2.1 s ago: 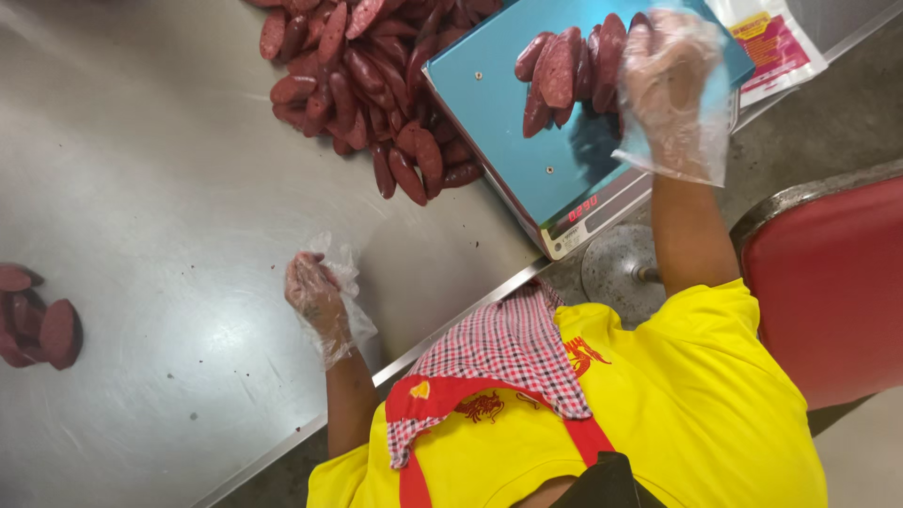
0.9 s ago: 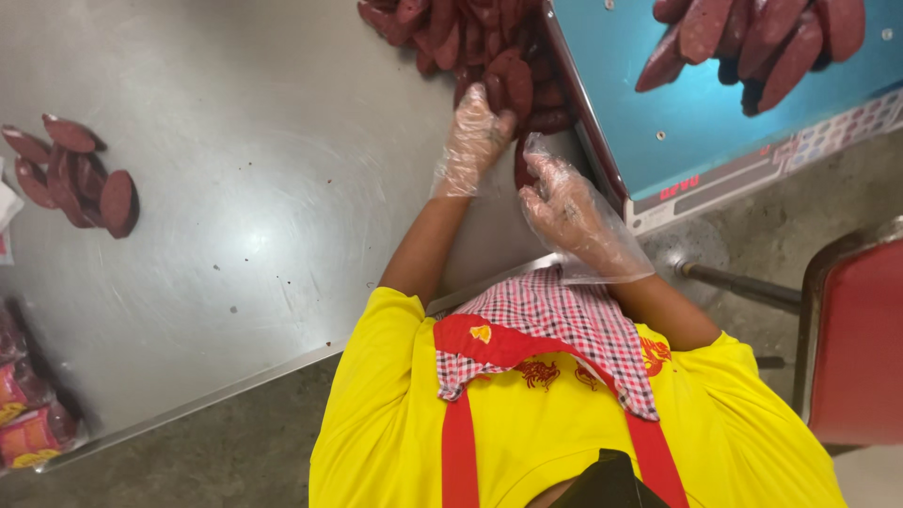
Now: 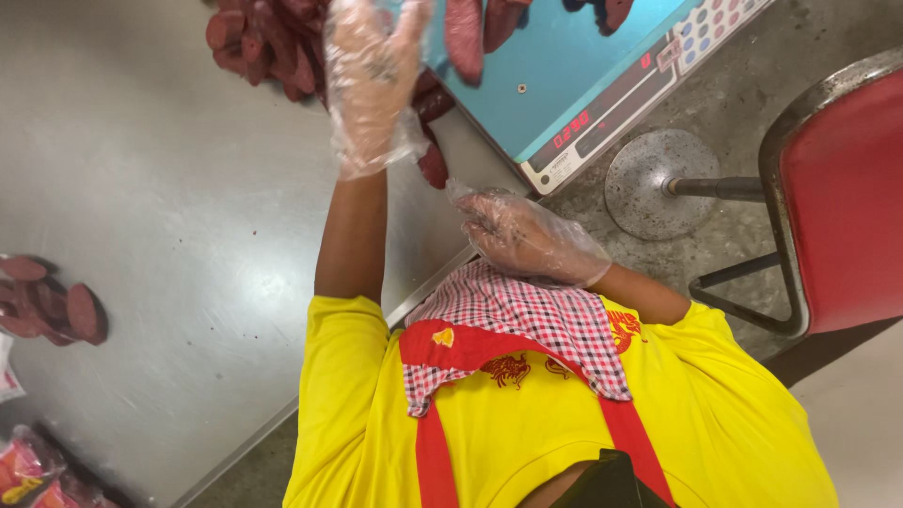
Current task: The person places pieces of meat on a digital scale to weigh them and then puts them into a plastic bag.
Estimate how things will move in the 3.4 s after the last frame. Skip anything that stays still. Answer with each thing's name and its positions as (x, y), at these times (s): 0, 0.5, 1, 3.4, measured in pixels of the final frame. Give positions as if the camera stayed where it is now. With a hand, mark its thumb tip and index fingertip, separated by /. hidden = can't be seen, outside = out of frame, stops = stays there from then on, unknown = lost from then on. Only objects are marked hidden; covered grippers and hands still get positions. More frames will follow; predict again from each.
bunch of red sausage slices: (533, 14) (533, 14) (533, 14) outside
left hand: (411, 7)/(396, 0) (279, 25)/(235, 7) (457, 110)/outside outside
right hand: (470, 229)/(461, 201) (465, 243)/(454, 225) (613, 97)/(627, 34) outside

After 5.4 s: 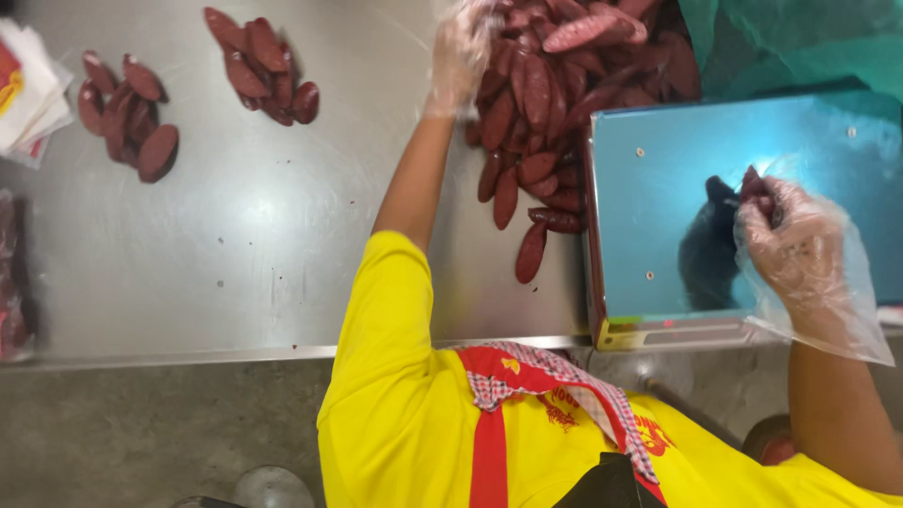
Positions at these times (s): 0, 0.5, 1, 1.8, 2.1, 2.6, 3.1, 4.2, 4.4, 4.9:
bunch of red sausage slices: (755, 190) (885, 193) stops
handful of sausage slices: hidden hidden hidden hidden (686, 18) (679, 44) (681, 52) (636, 137) (691, 120) (679, 190)
right hand: (750, 205)/(765, 183) (553, 245)/(578, 218) (552, 251)/(550, 244) (611, 98)/(624, 71) (686, 33)/(681, 16) (687, 72)/(697, 17) (691, 75)/(694, 36) (631, 122)/(637, 106) (693, 122)/(692, 100) (712, 158)/(681, 153)

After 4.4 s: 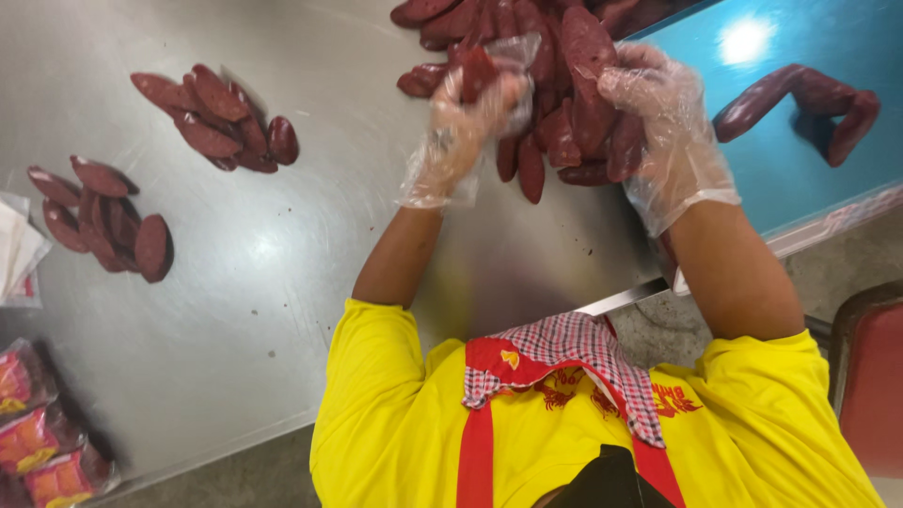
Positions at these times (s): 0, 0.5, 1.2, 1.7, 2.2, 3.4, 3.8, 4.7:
handful of sausage slices: (595, 92) (616, 159) (872, 89) stops
left hand: (517, 88)/(515, 63) (574, 183)/(584, 149) (517, 43)/outside (366, 27)/(362, 10) (426, 29)/(430, 3) (463, 67)/(457, 39) (606, 205)/(608, 177) (394, 150)/(415, 135)
right hand: (604, 87)/(598, 63) (641, 112)/(610, 116) (670, 69)/(686, 33) (522, 93)/(525, 65) (673, 119)/(723, 70) (820, 114)/(822, 114) (507, 225)/(495, 194) (698, 120)/(707, 114)

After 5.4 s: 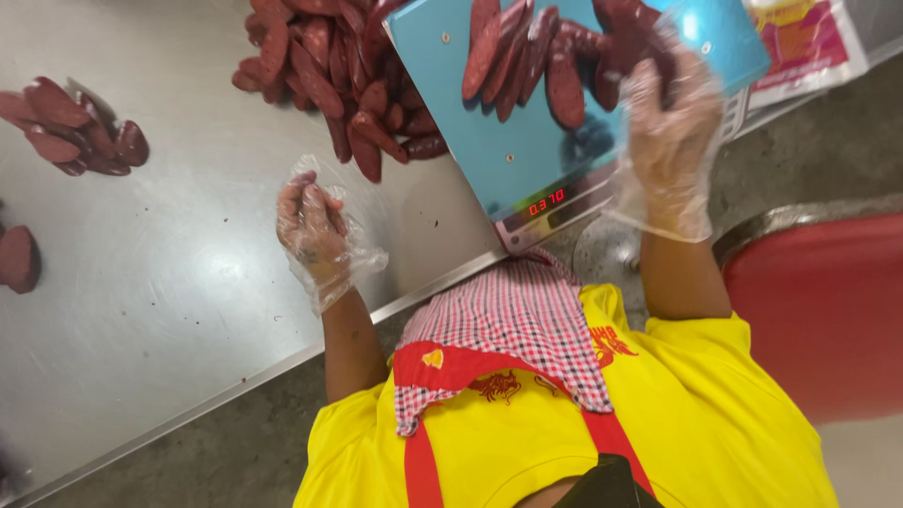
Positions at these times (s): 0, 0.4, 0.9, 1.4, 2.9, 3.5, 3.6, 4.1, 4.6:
handful of sausage slices: (635, 40) (678, 96) (621, 31) (605, 18) (679, 71) (598, 14) stops
left hand: (313, 187)/(315, 175) (306, 180)/(310, 166) (322, 181)/(326, 168) (318, 184)/(320, 171) (325, 178)/(329, 167) (331, 184)/(330, 172) (335, 184)/(336, 172) (324, 189)/(326, 178) (430, 203)/(450, 161)
right hand: (641, 64)/(643, 37) (667, 99)/(670, 92) (523, 135)/(534, 91) (604, 72)/(623, 35) (682, 81)/(699, 62) (630, 63)/(636, 41) (571, 64)/(608, 7) (667, 58)/(651, 81) (611, 115)/(621, 102)

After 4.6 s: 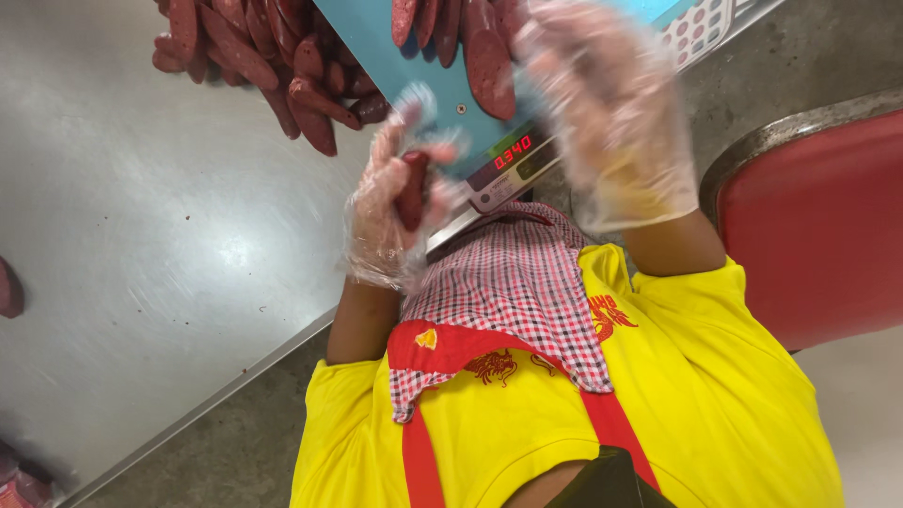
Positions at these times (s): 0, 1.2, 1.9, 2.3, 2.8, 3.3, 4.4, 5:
bunch of red sausage slices: (466, 34) (466, 34) (466, 34) (466, 34) (466, 34) (438, 20) (77, 181) (113, 119)
handful of sausage slices: outside outside outside (771, 7) hidden hidden hidden hidden
left hand: (394, 177)/(412, 123) (285, 118)/(292, 98) (498, 30)/outside (492, 28)/outside outside (428, 62)/outside (107, 173)/(93, 140) (132, 127)/(30, 111)
right hand: (588, 46)/(600, 27) outside outside (724, 56)/(785, 14) outside (529, 73)/outside (98, 227)/(35, 151) (519, 245)/(499, 212)

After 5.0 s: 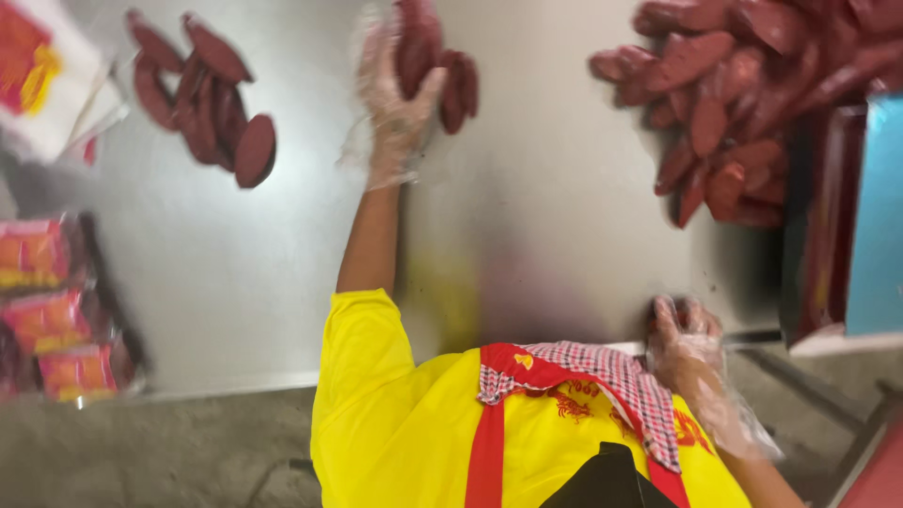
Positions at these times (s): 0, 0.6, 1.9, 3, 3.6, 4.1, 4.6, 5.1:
bunch of red sausage slices: (430, 63) (502, 91) stops
handful of sausage slices: hidden hidden (686, 133) (581, 106) (657, 106) (755, 73) (814, 87) (860, 162)
small handful of sausage slices: hidden hidden hidden hidden hidden (727, 182) (835, 228) outside
left hand: (439, 77)/(390, 26) (576, 82)/(584, 63) (676, 149)/(680, 98) (577, 122)/(580, 92) (658, 99)/(680, 75) (749, 88)/(743, 61) (828, 120)/(836, 82) (880, 115)/outside
right hand: (655, 338)/(657, 301) (738, 196)/(787, 169) (738, 195)/(739, 175) (549, 199)/(545, 183) (671, 120)/(685, 112) (717, 184)/(736, 177) (793, 226)/(840, 202) outside

